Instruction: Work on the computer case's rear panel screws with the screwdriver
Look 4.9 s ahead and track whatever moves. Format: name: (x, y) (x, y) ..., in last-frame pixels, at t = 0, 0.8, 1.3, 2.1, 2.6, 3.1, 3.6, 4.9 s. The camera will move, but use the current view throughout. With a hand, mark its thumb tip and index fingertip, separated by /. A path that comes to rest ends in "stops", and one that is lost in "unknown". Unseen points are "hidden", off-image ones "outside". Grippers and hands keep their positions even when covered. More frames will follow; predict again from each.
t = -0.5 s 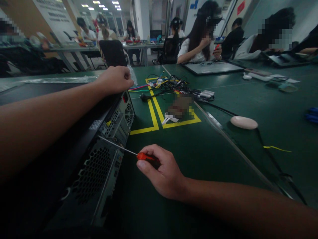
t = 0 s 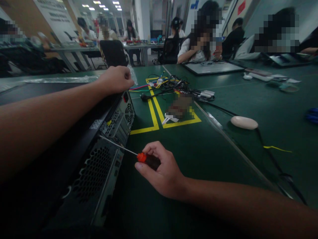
right hand: (136, 167)/(142, 157) (136, 165)/(141, 160) (136, 164)/(141, 160) (138, 166)/(143, 155) (140, 162)/(143, 158) (138, 165)/(143, 157) (140, 162)/(145, 156) (141, 158)/(140, 161)

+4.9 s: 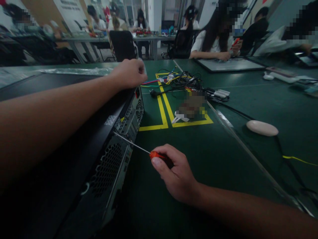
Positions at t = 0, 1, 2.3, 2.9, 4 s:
right hand: (152, 158)/(151, 161) (149, 165)/(154, 160) (148, 168)/(154, 159) (149, 164)/(154, 160) (151, 159)/(149, 162)

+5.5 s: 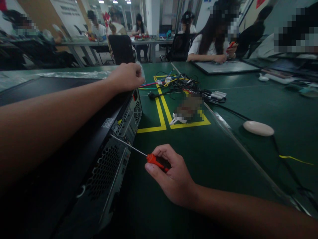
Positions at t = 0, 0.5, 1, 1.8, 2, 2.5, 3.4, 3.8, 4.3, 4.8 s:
right hand: (147, 165)/(151, 161) (150, 161)/(148, 162) (146, 166)/(152, 162) (146, 165)/(151, 161) (146, 166)/(151, 162) (148, 164)/(149, 162) (146, 165)/(152, 161) (146, 165)/(152, 161) (146, 165)/(150, 162) (149, 158)/(147, 163)

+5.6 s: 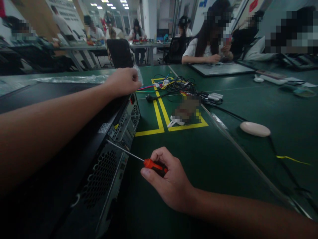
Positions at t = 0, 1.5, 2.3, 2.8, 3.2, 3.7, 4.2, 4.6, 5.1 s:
right hand: (143, 171)/(152, 168) (141, 172)/(150, 161) (142, 169)/(149, 165) (142, 170)/(149, 166) (146, 162)/(143, 163) (142, 170)/(149, 166) stops

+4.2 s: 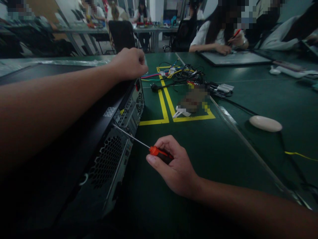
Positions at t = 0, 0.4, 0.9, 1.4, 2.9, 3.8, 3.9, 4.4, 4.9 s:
left hand: (143, 68)/(143, 69) (142, 68)/(142, 69) (143, 68)/(143, 69) (143, 69)/(143, 69) (144, 68)/(141, 70) (143, 68)/(141, 70) (143, 68)/(142, 70) (145, 69)/(142, 69) (151, 68)/(134, 25)

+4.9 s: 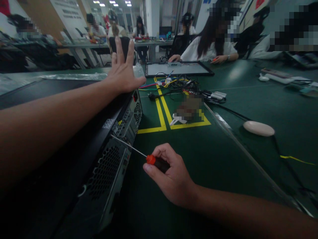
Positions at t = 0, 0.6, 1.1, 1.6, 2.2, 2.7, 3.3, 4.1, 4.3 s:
left hand: (147, 81)/(132, 45) (144, 80)/(138, 69) (143, 79)/(134, 86) (144, 74)/(136, 56) (143, 76)/(138, 82) (144, 75)/(140, 81) (143, 78)/(132, 85) stops

